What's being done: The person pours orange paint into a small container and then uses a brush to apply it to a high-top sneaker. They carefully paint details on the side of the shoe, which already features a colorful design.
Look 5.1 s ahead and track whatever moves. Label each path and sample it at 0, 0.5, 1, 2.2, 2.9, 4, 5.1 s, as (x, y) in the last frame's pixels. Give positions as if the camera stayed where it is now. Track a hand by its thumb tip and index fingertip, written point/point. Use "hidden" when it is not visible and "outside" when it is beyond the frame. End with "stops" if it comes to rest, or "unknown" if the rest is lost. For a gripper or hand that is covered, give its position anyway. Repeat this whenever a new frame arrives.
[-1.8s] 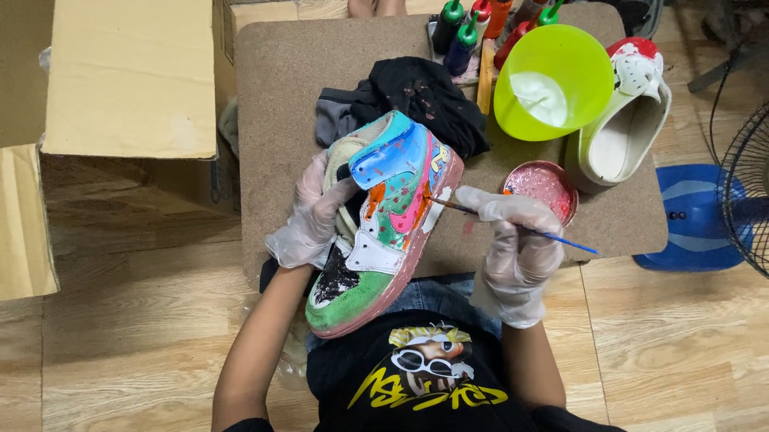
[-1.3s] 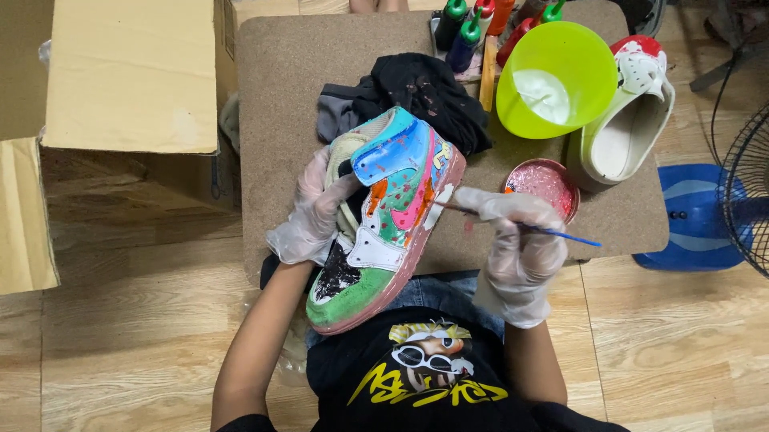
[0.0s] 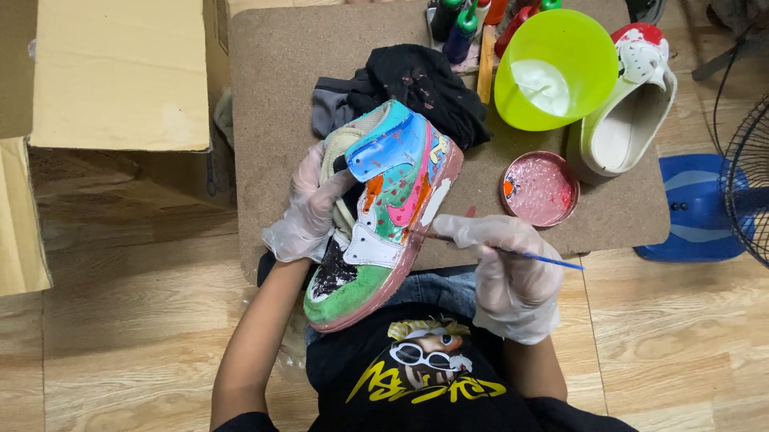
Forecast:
thin blue-handled paintbrush: (495, 250) (495, 243) (497, 241) (486, 256) (476, 264) (591, 183) (572, 182)
right hand: (474, 244)/(483, 234) (484, 241)/(488, 230) (463, 228)/(454, 220) (457, 256)/(453, 256) (457, 259)/(444, 252) (588, 175)/(583, 176) (562, 180)/(554, 174)

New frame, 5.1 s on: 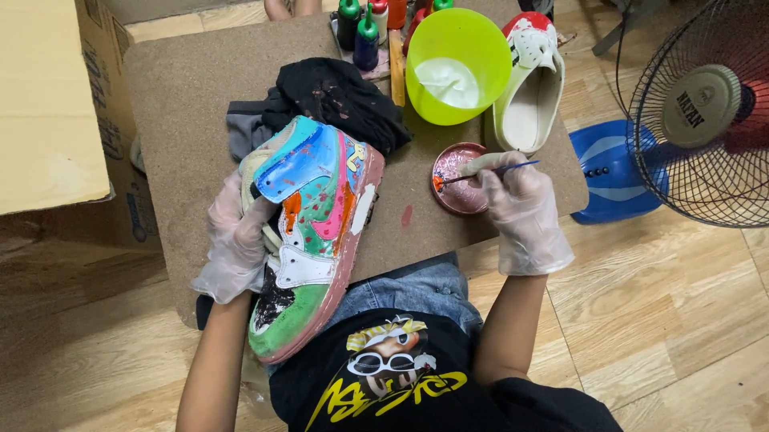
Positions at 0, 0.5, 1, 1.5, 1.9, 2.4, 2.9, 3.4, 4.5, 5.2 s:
thin blue-handled paintbrush: (488, 173) (519, 163) (491, 178) (435, 226) (431, 231) (425, 235) (415, 242) (405, 254) (417, 240) (407, 256)
right hand: (480, 172)/(471, 168) (534, 154)/(540, 154) (505, 170)/(506, 173) (422, 218)/(421, 226) (412, 221)/(410, 230) (412, 223)/(403, 230) (405, 232)/(396, 233) (392, 244)/(381, 247) (406, 228)/(398, 226) (392, 246)/(394, 257)

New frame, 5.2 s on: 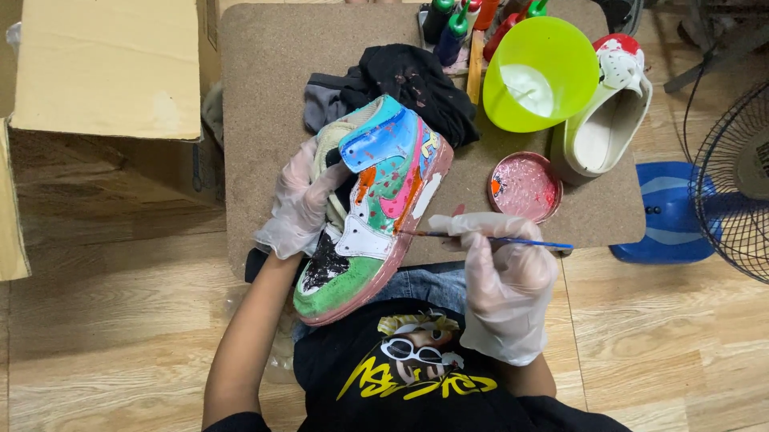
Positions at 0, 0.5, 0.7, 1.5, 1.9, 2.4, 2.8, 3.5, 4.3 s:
thin blue-handled paintbrush: (484, 239) (493, 216) (500, 218) (493, 212) (498, 214) (491, 219) (487, 215) (489, 210) (497, 220)
right hand: (472, 227)/(470, 237) (480, 203)/(472, 203) (486, 204)/(479, 206) (485, 198)/(474, 202) (487, 204)/(478, 205) (475, 199)/(464, 201) (475, 204)/(463, 203) (471, 193)/(468, 195) (479, 203)/(478, 204)

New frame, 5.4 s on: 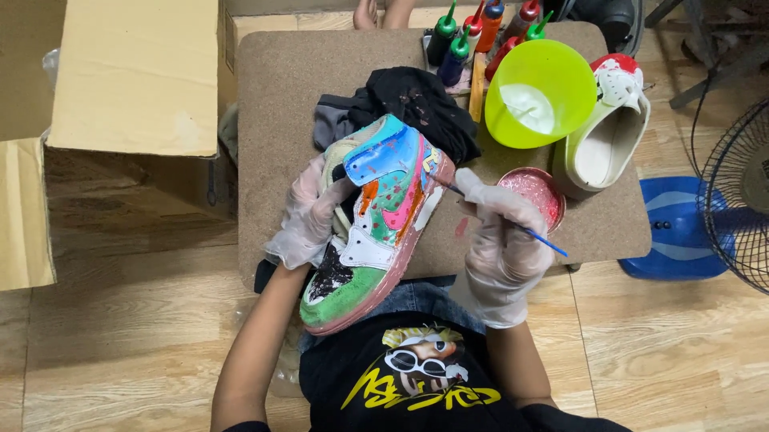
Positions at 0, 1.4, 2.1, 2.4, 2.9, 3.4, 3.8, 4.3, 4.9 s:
thin blue-handled paintbrush: (499, 216) (586, 189) (556, 190) (552, 189) (546, 191) (545, 192) (545, 190) (556, 187) (552, 187)
right hand: (476, 187)/(473, 192) (581, 175)/(575, 186) (543, 185)/(544, 191) (541, 189)/(538, 191) (539, 193)/(534, 193) (543, 193)/(533, 193) (545, 190)/(537, 193) stops

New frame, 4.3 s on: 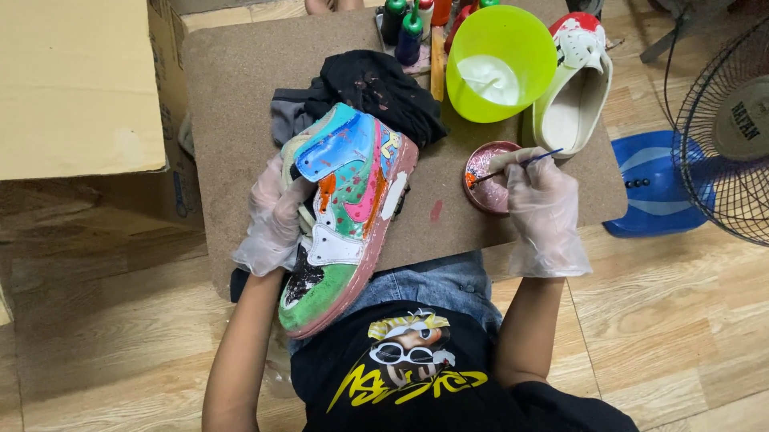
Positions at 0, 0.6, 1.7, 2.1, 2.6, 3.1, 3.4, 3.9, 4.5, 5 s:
thin blue-handled paintbrush: (517, 166) (514, 166) (513, 164) (512, 165) (511, 166) (509, 167) (508, 170) (507, 171) (498, 161) (509, 154)
right hand: (503, 166)/(501, 169) (507, 169)/(504, 169) (504, 162)/(506, 167) (505, 160)/(506, 173) (503, 159)/(510, 176) (505, 158)/(512, 182) (508, 158)/(510, 187) (498, 151)/(504, 189) (497, 158)/(490, 146) (506, 151)/(506, 126)

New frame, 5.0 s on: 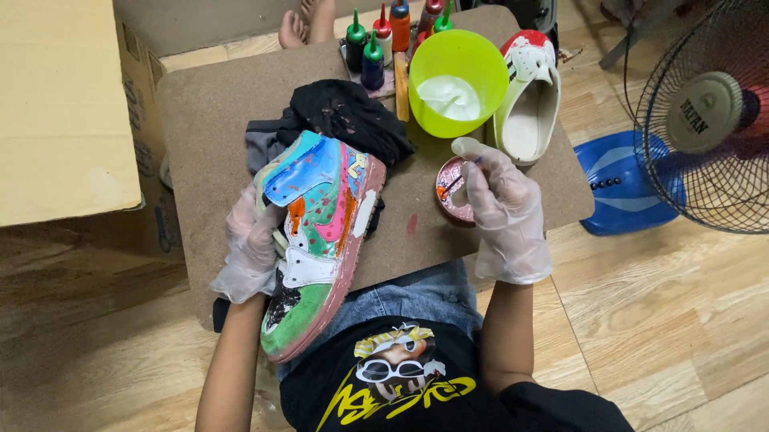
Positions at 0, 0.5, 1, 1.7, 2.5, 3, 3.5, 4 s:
right hand: (468, 167)/(465, 144) (477, 164)/(474, 148) (464, 166)/(461, 143) (478, 164)/(479, 161) (466, 152)/(491, 182) (461, 145)/(489, 180) (469, 163)/(488, 169) (479, 178)/(473, 169)

